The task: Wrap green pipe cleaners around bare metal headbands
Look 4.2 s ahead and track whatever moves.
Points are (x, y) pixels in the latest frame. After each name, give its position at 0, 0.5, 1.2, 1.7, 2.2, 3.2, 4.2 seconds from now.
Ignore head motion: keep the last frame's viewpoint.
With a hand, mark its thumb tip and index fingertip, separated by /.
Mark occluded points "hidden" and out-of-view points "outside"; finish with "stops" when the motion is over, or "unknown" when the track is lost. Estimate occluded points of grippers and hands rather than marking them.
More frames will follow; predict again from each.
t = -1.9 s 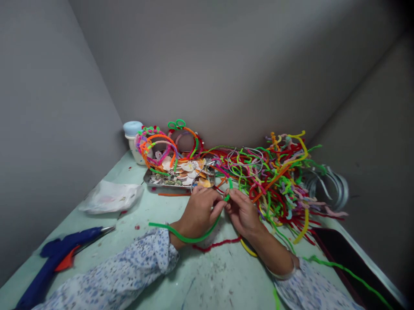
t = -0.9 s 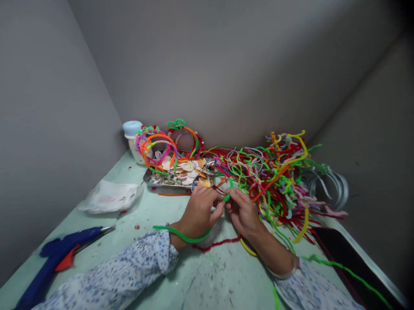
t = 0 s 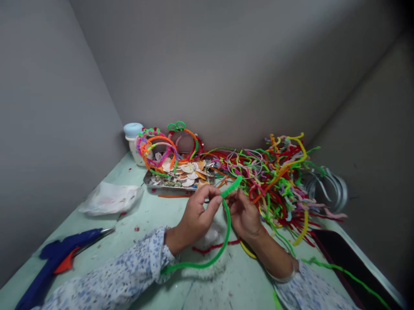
green pipe cleaner: (221, 252) (221, 250) (219, 241) (219, 242) (219, 246) (212, 236) (208, 229)
right hand: (240, 189)/(231, 194) (235, 191)/(228, 196) (233, 194)/(226, 198) (234, 189)/(234, 191) (235, 190)/(236, 191) (232, 193)/(231, 196) (231, 193)/(230, 199)

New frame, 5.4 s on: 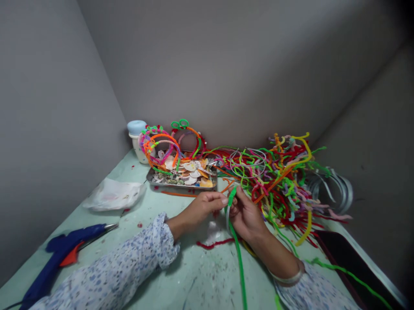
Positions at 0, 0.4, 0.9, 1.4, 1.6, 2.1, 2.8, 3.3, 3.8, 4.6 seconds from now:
green pipe cleaner: (236, 241) (238, 242) (238, 242) (236, 239) (236, 239) (230, 223) (217, 209) (217, 209) (210, 206) (212, 209)
partly wrapped metal headband: (232, 195) (231, 196) (231, 197) (231, 197) (232, 196) (219, 180) (223, 181) stops
left hand: (229, 201)/(230, 209) (231, 204)/(228, 210) (232, 205)/(227, 210) (233, 207)/(225, 210) (232, 207)/(226, 209) (221, 189)/(218, 194) (226, 195)/(218, 198) (223, 195)/(218, 198) (223, 191)/(222, 195) (224, 194)/(228, 194)
right hand: (238, 187)/(235, 193) (236, 188)/(234, 194) (236, 188)/(234, 194) (236, 188)/(235, 195) (237, 187)/(235, 193) (221, 201)/(219, 203) (224, 208)/(223, 210) stops

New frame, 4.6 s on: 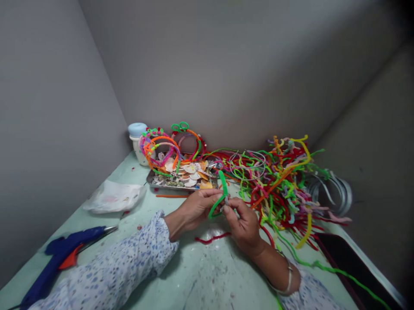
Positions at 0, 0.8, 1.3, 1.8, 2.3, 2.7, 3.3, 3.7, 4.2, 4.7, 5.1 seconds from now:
green pipe cleaner: (212, 211) (219, 213) (223, 215) (227, 216) (231, 216) (229, 200) (230, 200) (229, 201) (229, 208) (220, 193) (223, 194)
partly wrapped metal headband: (224, 183) (223, 182) (224, 182) (225, 182) (221, 180) (220, 181) (222, 182) (224, 182) (217, 177) (206, 172) (208, 169)
left hand: (224, 196)/(228, 196) (226, 197)/(229, 196) (225, 196)/(227, 195) (225, 196)/(226, 197) (223, 194)/(224, 198) (226, 195)/(227, 197) (229, 198)/(226, 199) (228, 199)/(224, 200) (219, 189)/(220, 191) (207, 182)/(206, 182) (205, 182)/(207, 182)
right hand: (226, 208)/(223, 210) (225, 209)/(223, 211) (225, 208)/(222, 210) (224, 208)/(220, 209) (232, 208)/(226, 201) (230, 205)/(229, 203) (233, 203)/(231, 203) (233, 203)/(230, 204) (240, 195)/(232, 193) (219, 205)/(219, 211) (234, 198)/(227, 201)

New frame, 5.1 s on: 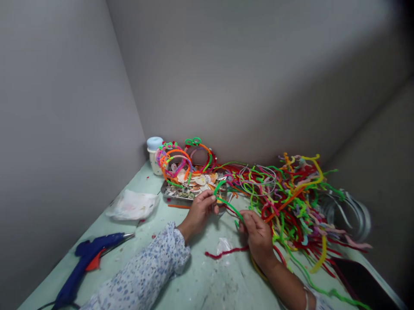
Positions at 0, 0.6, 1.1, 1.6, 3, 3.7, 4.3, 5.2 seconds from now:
green pipe cleaner: (234, 210) (234, 233) (240, 253) (237, 248) (224, 226) (230, 223) (231, 224) (232, 227)
partly wrapped metal headband: (220, 184) (231, 206) (236, 229) (234, 226) (227, 213) (223, 203) stops
left hand: (217, 197)/(218, 197) (224, 220)/(224, 220) (235, 246)/(233, 243) (227, 237)/(224, 234) (218, 225)/(216, 225) (211, 214)/(208, 216) (210, 212)/(207, 214) (206, 211)/(203, 212)
right hand: (245, 214)/(238, 217) (242, 216)/(235, 216) (238, 222)/(232, 225) (239, 218)/(238, 226) (225, 229)/(224, 230) (241, 211)/(245, 201) (241, 210)/(240, 206) (241, 212)/(239, 207)

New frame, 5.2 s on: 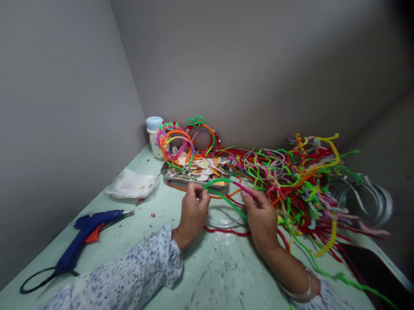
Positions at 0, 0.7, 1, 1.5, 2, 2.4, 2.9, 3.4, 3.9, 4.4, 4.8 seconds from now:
green pipe cleaner: (234, 207) (233, 209) (233, 209) (237, 207) (242, 205) (248, 195) (230, 193) (228, 197) (225, 199) (225, 200) (225, 197)
partly wrapped metal headband: (225, 180) (225, 181) (225, 181) (226, 181) (229, 178) (231, 174) (236, 183) (237, 184) (237, 184) (236, 185) (234, 180)
left hand: (207, 190)/(204, 192) (205, 191)/(204, 194) (206, 192)/(204, 194) (207, 191)/(205, 196) (211, 193)/(208, 193) (215, 192)/(213, 196) (229, 212)/(228, 215) (230, 215)/(232, 218) (231, 216)/(235, 218) (233, 218)/(237, 219) (232, 213)/(235, 214)
right hand: (244, 193)/(242, 189) (244, 195)/(242, 192) (244, 194)/(243, 192) (245, 193)/(244, 190) (250, 191)/(247, 189) (259, 187)/(263, 179) (239, 195)/(236, 199) (236, 196)/(232, 202) (237, 197)/(234, 207) (237, 197)/(233, 204) (232, 201)/(227, 199)

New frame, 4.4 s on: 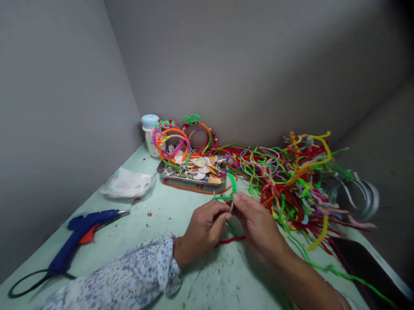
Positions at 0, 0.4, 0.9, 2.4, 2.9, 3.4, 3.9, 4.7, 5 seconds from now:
green pipe cleaner: (222, 198) (221, 195) (248, 185) (219, 221) (220, 233) (221, 235) (220, 235) (215, 227) (224, 233)
partly wrapped metal headband: (233, 183) (231, 178) (261, 165) (212, 185) (213, 184) (212, 183) (211, 182) (218, 178) (216, 179)
left hand: (230, 215)/(233, 216) (229, 210)/(231, 211) (216, 199)/(217, 192) (218, 201)/(215, 205) (218, 200)/(215, 206) (218, 196)/(215, 207) (218, 197)/(214, 205) (216, 192)/(220, 198) (221, 197)/(222, 199)
right hand: (233, 194)/(230, 202) (229, 198)/(224, 197) (263, 186)/(256, 182) (227, 209)/(221, 207) (226, 209)/(221, 207) (226, 208)/(222, 207) (224, 208)/(220, 206) (227, 206)/(222, 202) (229, 206)/(222, 204)

